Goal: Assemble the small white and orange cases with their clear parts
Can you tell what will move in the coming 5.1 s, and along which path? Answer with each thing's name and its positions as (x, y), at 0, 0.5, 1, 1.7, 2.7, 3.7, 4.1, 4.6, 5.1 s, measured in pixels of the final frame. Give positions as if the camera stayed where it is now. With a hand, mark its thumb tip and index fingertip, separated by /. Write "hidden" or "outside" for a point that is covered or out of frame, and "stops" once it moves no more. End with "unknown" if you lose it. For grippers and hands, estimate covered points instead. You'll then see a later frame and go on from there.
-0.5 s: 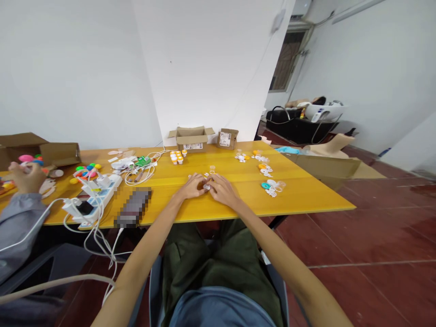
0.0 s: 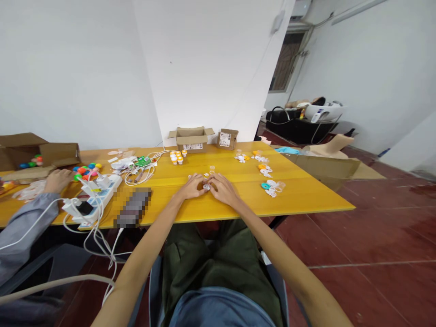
right hand: (208, 185)/(204, 187) (205, 186)/(204, 189) (206, 186)/(205, 190) (205, 186)/(205, 190) (205, 186)/(204, 189) (206, 185)/(204, 188) (216, 177)/(212, 178) (213, 182)/(210, 181) (213, 176)/(213, 181)

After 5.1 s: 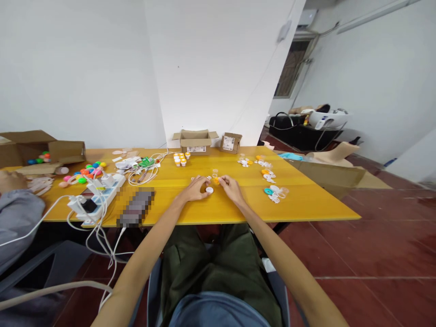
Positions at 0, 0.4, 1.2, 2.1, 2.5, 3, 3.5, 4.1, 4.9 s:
orange round case top: (216, 181) (213, 183) (212, 181) (212, 181) (212, 182) (211, 183) (211, 184) stops
left hand: (209, 194)/(211, 186) (210, 187)/(212, 184) (210, 183)/(212, 182) (212, 186)/(211, 183) (211, 194)/(211, 184) stops
right hand: (216, 178)/(216, 183) (213, 181)/(212, 186) (212, 181)/(209, 184) (213, 181)/(211, 184) (212, 182)/(211, 185) (210, 184)/(209, 187) (209, 184)/(209, 188) (209, 185)/(209, 189) (209, 189)/(205, 189)

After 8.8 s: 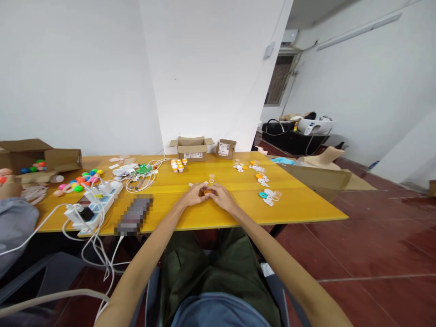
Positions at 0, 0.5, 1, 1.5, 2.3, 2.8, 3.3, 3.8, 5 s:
right hand: (205, 194)/(202, 192) (206, 194)/(202, 192) (205, 194)/(202, 193) (203, 194)/(203, 193) (204, 184)/(205, 187) (205, 186)/(207, 187) stops

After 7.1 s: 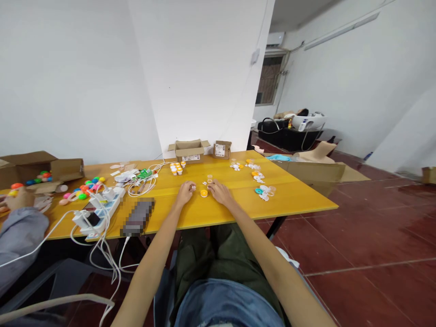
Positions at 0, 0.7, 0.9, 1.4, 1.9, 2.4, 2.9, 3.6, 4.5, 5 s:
small white insert: (208, 185) (211, 185) (213, 185) (214, 185) (211, 182) (199, 182) stops
left hand: (193, 189)/(196, 187) (195, 189)/(199, 187) (196, 187)/(200, 185) (196, 188)/(200, 186) (198, 186)/(196, 184) (202, 183)/(197, 183) stops
right hand: (208, 188)/(205, 188) (211, 187)/(206, 185) (211, 185)/(208, 186) (211, 182)/(208, 180) (208, 181)/(209, 182) (196, 179)/(196, 181) stops

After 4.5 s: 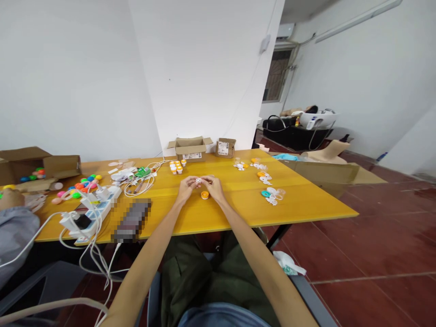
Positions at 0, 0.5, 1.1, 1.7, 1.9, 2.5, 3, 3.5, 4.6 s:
right hand: (199, 181)/(197, 181) (199, 181)/(198, 181) (199, 182)/(198, 183) (198, 182)/(198, 184) (197, 183)/(198, 184) (197, 183)/(198, 185) (206, 180)/(203, 181) (205, 186)/(201, 185) (204, 187)/(202, 187)

